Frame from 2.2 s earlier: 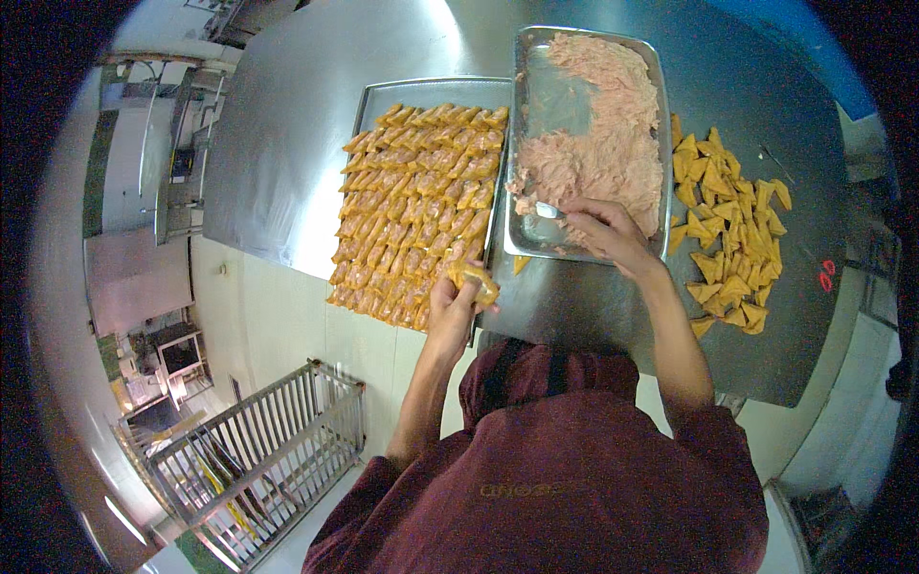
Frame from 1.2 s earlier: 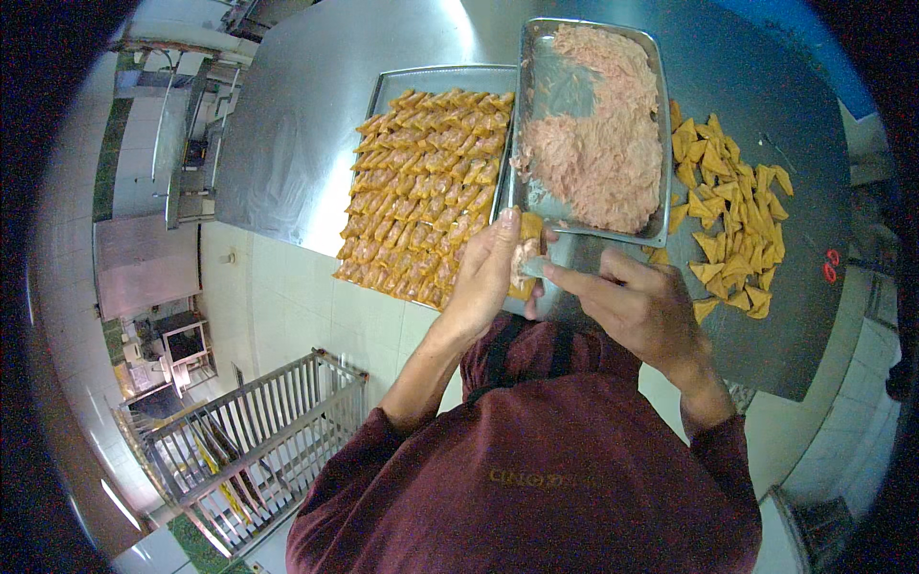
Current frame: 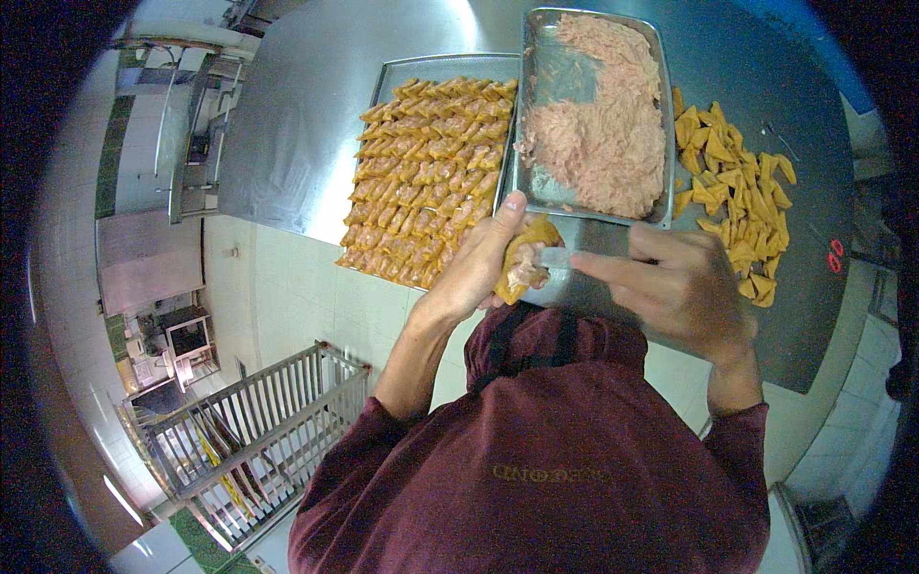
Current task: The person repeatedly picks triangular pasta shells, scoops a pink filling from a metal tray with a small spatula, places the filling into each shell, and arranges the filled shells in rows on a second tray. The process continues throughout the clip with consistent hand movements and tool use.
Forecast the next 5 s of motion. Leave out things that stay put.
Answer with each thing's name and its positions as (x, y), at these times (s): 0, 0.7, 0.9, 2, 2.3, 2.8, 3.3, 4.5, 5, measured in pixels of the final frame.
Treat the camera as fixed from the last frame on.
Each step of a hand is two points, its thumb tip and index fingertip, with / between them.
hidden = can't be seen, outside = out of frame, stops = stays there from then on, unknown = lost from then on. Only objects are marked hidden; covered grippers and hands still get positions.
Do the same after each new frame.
small metal spatula: (557, 258) (553, 248) (543, 251) (540, 311) (545, 297) (581, 288) (581, 278) (591, 308) (540, 262)
yellow triangular shell: (526, 258) (512, 238) (519, 234) (513, 288) (524, 288) (522, 295) (537, 297) (553, 295) (516, 246)
left hand: (507, 188)/(554, 247) (490, 180)/(542, 225) (483, 179)/(541, 220) (445, 261)/(517, 255) (464, 269)/(525, 254) (453, 264)/(529, 261) (477, 265)/(548, 262) (552, 235)/(589, 280) (488, 192)/(542, 218)
right hand: (614, 285)/(570, 259) (607, 279)/(570, 251) (600, 284)/(561, 259) (593, 346)/(570, 326) (597, 336)/(573, 317) (617, 317)/(601, 295) (616, 304)/(594, 289) (649, 335)/(626, 319) (594, 306)/(567, 271)

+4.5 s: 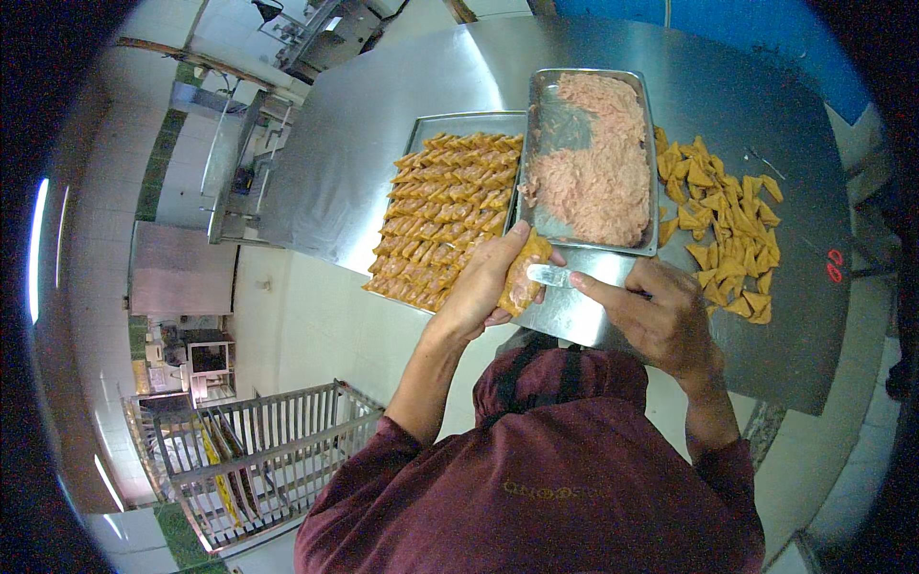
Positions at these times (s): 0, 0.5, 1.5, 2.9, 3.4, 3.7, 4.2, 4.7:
small metal spatula: (551, 276) (515, 248) (471, 244) (516, 510) (561, 478) (546, 501) (549, 503) (768, 497)
yellow triangular shell: (524, 273) (465, 223) (407, 139) hidden hidden hidden hidden hidden
left hand: (519, 221)/(556, 264) (475, 195)/(520, 220) (433, 139)/(430, 145) (559, 312)/(566, 289) (633, 371)/(649, 353) (681, 347)/(692, 339) (744, 444)/(757, 443) (615, 324)/(617, 312)
right hand: (610, 305)/(578, 278) (563, 287)/(533, 250) (475, 267)/(473, 250) (510, 502)/(506, 499) (552, 476)/(553, 471) (544, 496)/(544, 491) (554, 493)/(549, 490) (757, 496)/(759, 494)

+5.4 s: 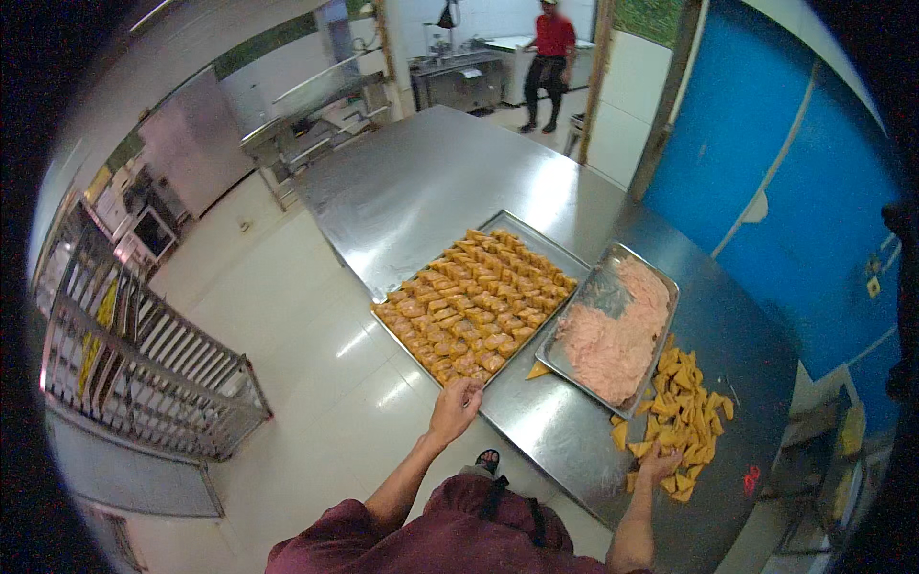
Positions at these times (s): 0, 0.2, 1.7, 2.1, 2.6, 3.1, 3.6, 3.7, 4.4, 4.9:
small metal spatula: hidden hidden (617, 390) (588, 366) (596, 345) (579, 352) (568, 375) (572, 368) (571, 344) (572, 329)
yellow triangular shell: hidden hidden (593, 390) (560, 379) (531, 365) (532, 384) (527, 380) (525, 370) (567, 336) (558, 333)
left hand: (482, 392)/(480, 387) (522, 385)/(521, 379) (598, 394)/(599, 384) (558, 376)/(568, 372) (531, 366)/(539, 359) (533, 379)/(528, 363) (528, 375)/(527, 362) (527, 368)/(528, 359) (562, 314)/(576, 333) (564, 304)/(574, 341)
right hand: (660, 440)/(678, 445) (645, 435)/(665, 435) (592, 401)/(597, 400) (571, 378)/(570, 384) (603, 348)/(604, 345) (589, 352)/(586, 353) (576, 374)/(573, 374) (578, 372)/(575, 372) (590, 367)/(579, 341) (598, 359)/(582, 325)

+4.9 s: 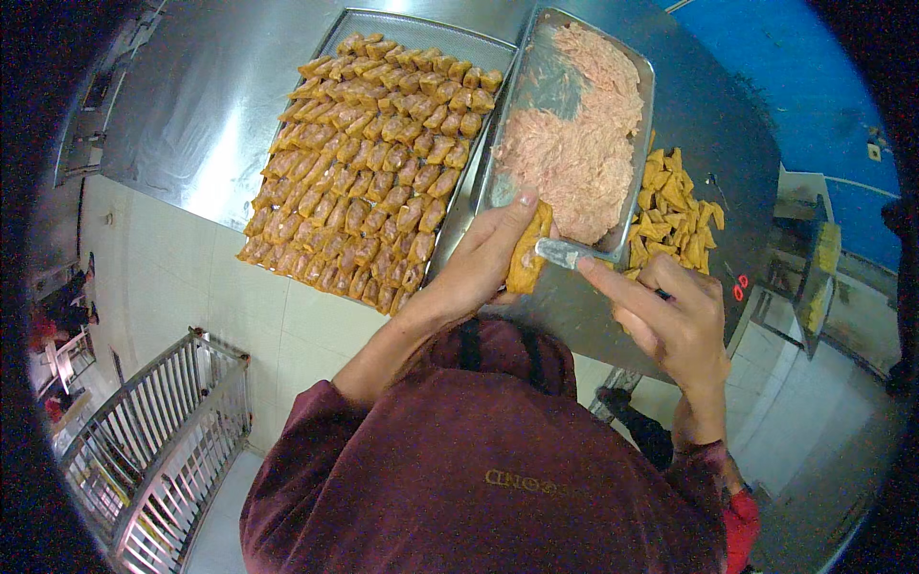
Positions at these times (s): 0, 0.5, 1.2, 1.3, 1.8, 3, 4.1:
small metal spatula: (560, 254) (551, 228) (555, 214) (559, 212) (573, 220) hidden (612, 258)
yellow triangular shell: (530, 250) (524, 212) (339, 39) (322, 40) (325, 43) hidden (343, 39)
yellow triangular shell: hidden hidden hidden hidden hidden (594, 279) (575, 280)
left hand: (530, 193)/(559, 250) (502, 158)/(535, 206) (352, 35)/(347, 40) (332, 31)/(326, 39) (338, 41)/(336, 32) (546, 250)/(553, 240) (574, 272)/(585, 259)
right hand: (613, 303)/(586, 265) (600, 273)/(577, 236) (588, 250)/(575, 220) (589, 247)/(579, 220) (596, 254)/(589, 227) (579, 287)/(603, 288) (584, 278)/(587, 275)

